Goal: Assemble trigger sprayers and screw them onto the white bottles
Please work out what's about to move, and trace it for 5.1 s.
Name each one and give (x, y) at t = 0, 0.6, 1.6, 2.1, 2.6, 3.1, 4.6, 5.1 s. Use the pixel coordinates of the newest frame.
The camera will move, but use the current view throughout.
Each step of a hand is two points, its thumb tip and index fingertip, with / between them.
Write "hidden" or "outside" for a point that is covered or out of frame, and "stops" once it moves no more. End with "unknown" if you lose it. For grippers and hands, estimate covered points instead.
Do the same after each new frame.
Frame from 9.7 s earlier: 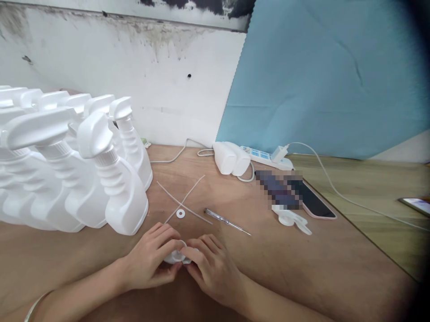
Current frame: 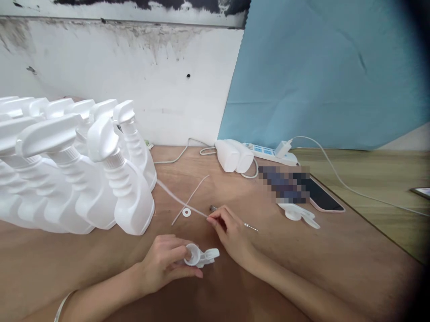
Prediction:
white trigger sprayer head: (200, 257) (197, 248) (195, 248) (192, 249) (192, 248) (198, 248) (190, 255) (190, 257)
thin translucent dip tube: (181, 202) (239, 197) (198, 198) (166, 204) (172, 201) (181, 180) (222, 204) (223, 208)
white plastic bottle: (227, 156) (227, 156) (227, 156) (227, 156) (227, 156) (227, 156) hidden (371, 109)
left hand: (201, 277)/(189, 266) (204, 261)/(187, 245) (205, 263)/(199, 245) (203, 263)/(197, 249) (205, 264)/(198, 249) (201, 250)/(196, 245) (196, 242)/(198, 231) (197, 245)/(200, 233)
right hand: (213, 217)/(213, 223) (209, 234)/(204, 233) (195, 243)/(198, 247) (194, 244)/(198, 256) (191, 242)/(194, 247) (218, 186)/(224, 176) unknown

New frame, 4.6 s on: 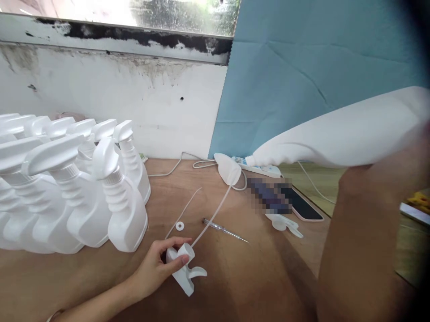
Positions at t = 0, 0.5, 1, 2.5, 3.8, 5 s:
white trigger sprayer head: (183, 269) (184, 271) (182, 274) (166, 250) (164, 251) (181, 221)
thin translucent dip tube: (214, 216) (215, 220) (215, 231) hidden hidden hidden
white plastic bottle: hidden (324, 136) hidden (227, 217) (230, 221) (235, 220)
left hand: (189, 255)/(192, 245) (190, 259)/(193, 246) (191, 262)/(194, 248) (184, 247)/(174, 239) (183, 245)/(175, 239) outside

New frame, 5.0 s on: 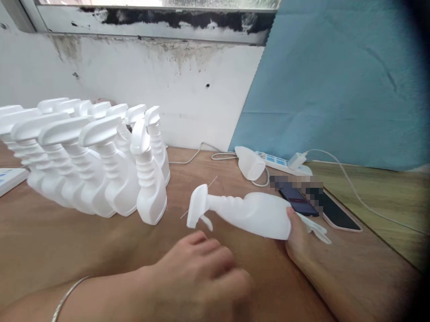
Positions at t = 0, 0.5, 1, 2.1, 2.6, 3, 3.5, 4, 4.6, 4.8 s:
white trigger sprayer head: (199, 206) (214, 175) (200, 178) (235, 163) (330, 127) (192, 122) (177, 117) stops
white trigger sprayer head: (316, 229) (316, 229) (316, 229) (316, 229) (316, 229) (316, 229) (316, 229) (299, 233) (280, 238) (282, 237)
white plastic bottle: (254, 214) (265, 204) (270, 212) (215, 243) (246, 183) (182, 161) (176, 161) stops
right hand: (288, 208)/(277, 210) (298, 210)/(284, 206) (305, 224)/(297, 212) (221, 304)/(233, 227) (220, 211)/(243, 181) (172, 177)/(186, 148) (181, 182)/(188, 152) (271, 191)/(280, 178) (279, 244)/(279, 231) (278, 243)/(284, 232)

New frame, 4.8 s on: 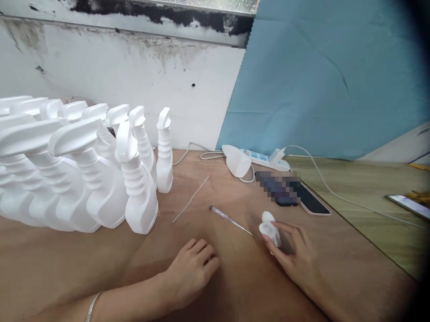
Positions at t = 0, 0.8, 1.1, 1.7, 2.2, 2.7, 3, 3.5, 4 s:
white trigger sprayer head: (270, 231) (206, 232) (206, 233) (205, 228) (206, 230) (204, 239) (202, 240) (200, 240) (202, 245)
small white ring gasket: (193, 216) (194, 222) (196, 224) (202, 228) (201, 227) (198, 236) (197, 238) (196, 239) (195, 243)
left hand: (211, 263)/(218, 260) (206, 240)/(205, 242) (198, 225)/(197, 228) (208, 234)/(206, 223) (208, 235)/(200, 233) (199, 246)/(203, 238) (196, 245)/(200, 238) (193, 245)/(198, 241) (193, 248)/(196, 245)
right hand: (267, 237)/(271, 225) (205, 228)/(196, 224) (206, 229)/(195, 228) (209, 223)/(204, 219) (206, 240)/(206, 225) (205, 243)/(203, 244) (204, 246)/(197, 241) (201, 247)/(197, 244) (206, 214)/(204, 211)

